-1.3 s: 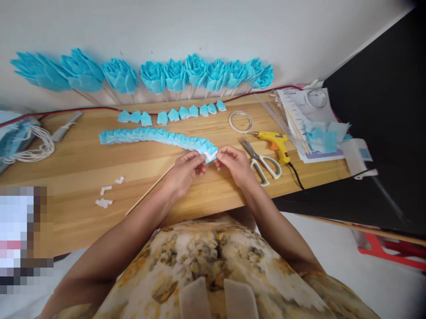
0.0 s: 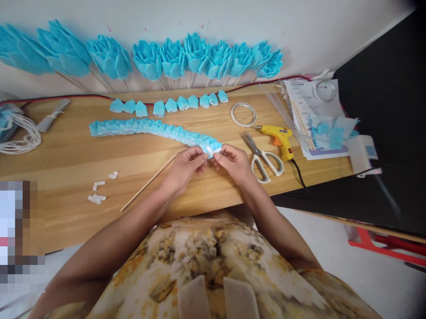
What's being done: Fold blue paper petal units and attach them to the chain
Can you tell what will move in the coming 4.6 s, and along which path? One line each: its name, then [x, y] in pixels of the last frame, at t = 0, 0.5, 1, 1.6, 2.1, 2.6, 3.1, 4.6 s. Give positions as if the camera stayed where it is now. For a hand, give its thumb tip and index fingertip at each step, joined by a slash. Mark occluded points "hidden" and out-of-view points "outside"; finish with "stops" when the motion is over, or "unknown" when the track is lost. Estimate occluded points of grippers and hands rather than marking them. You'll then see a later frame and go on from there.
right hand: [211, 155]/[218, 162] [218, 146]/[215, 155] [265, 170]/[268, 157] [253, 160]/[251, 150] [213, 150]/[220, 159] [218, 148]/[218, 157] [224, 146]/[220, 155] [213, 154]/[218, 164]

